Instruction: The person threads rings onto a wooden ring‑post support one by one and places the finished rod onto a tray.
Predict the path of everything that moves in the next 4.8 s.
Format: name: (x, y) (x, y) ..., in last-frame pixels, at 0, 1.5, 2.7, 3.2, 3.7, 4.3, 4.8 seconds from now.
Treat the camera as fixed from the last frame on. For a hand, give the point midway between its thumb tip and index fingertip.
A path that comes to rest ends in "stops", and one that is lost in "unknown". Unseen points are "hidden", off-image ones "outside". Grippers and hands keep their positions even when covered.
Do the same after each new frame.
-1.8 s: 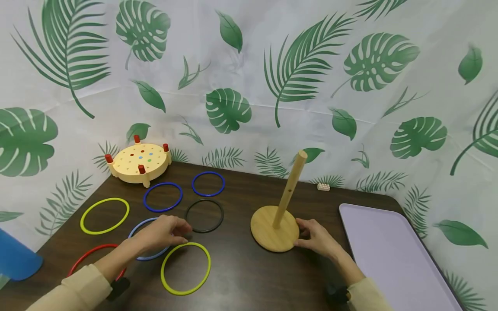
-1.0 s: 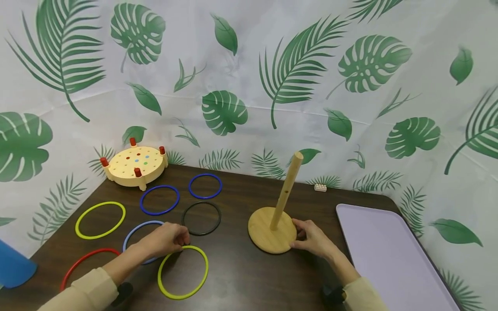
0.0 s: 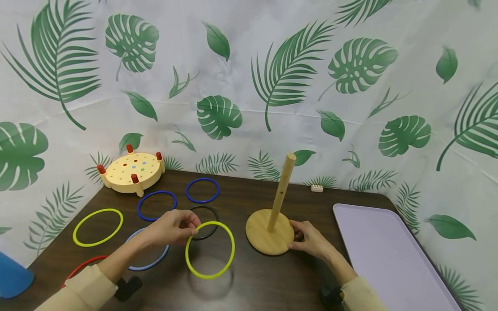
yellow plastic ring: (210, 250) (284, 172) (266, 225) (270, 229) stops
left hand: (201, 231) (262, 172) (252, 221) (256, 221) (258, 219) (251, 218) (208, 226)

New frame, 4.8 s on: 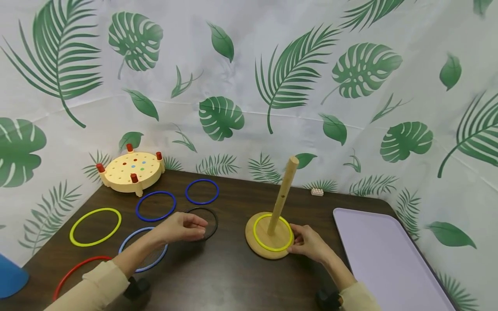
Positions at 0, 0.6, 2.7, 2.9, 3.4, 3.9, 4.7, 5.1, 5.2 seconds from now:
red plastic ring: (86, 283) (86, 283) (94, 283) (112, 266) (179, 215) (250, 187) (287, 187) (272, 217) (272, 221)
left hand: (208, 228) (138, 235) (92, 257) (104, 245) (166, 202) (231, 176) (268, 179) (258, 210) (258, 214)

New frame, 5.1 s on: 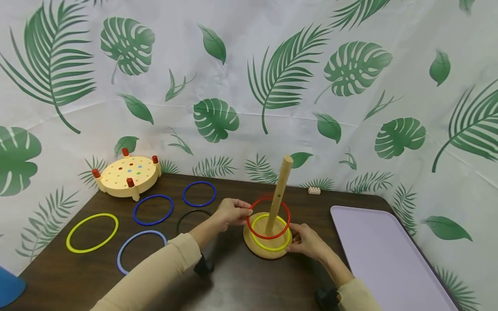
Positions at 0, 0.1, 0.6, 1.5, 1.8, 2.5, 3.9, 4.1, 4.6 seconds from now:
red plastic ring: (268, 217) (269, 221) (272, 230) stops
left hand: (255, 210) (254, 214) (258, 220) (259, 220) (256, 218) (213, 217) (135, 236) stops

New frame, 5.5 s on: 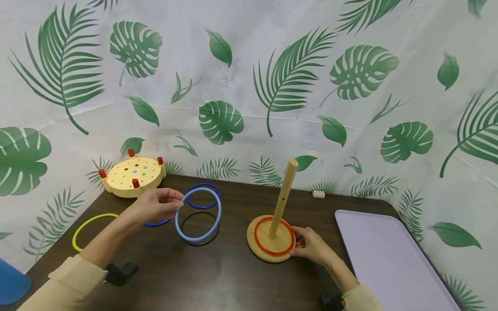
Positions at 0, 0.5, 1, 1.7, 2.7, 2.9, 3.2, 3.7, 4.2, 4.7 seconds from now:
light blue plastic ring: (198, 214) (238, 195) (277, 183) (279, 206) (275, 234) stops
left hand: (186, 203) (222, 184) (256, 173) (263, 199) (261, 224) (262, 223) (261, 223) (261, 224) (258, 221) (220, 214)

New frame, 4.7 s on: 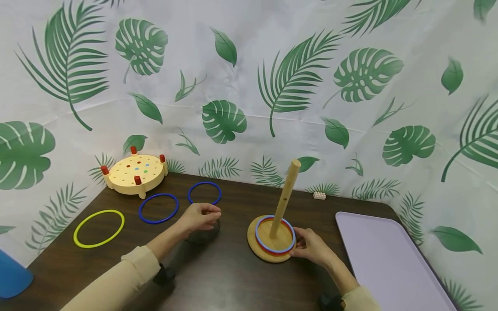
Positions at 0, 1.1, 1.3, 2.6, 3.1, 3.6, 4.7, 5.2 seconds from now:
yellow plastic ring: (99, 228) (99, 228) (99, 228) hidden hidden (118, 213) (250, 180) (288, 180)
left hand: (222, 213) (115, 208) (104, 210) unknown

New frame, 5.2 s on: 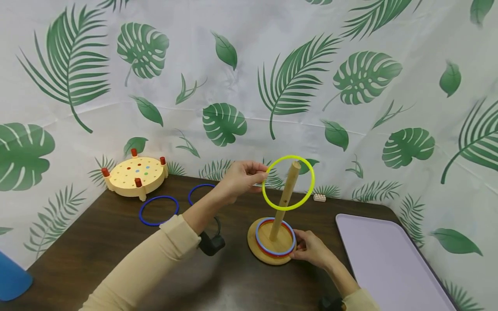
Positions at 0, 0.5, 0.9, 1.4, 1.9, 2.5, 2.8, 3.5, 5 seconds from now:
yellow plastic ring: (288, 182) (275, 219) (276, 231) stops
left hand: (270, 174) (261, 209) (263, 220) (263, 222) (262, 222) (242, 215) (216, 210) (188, 216) (186, 222)

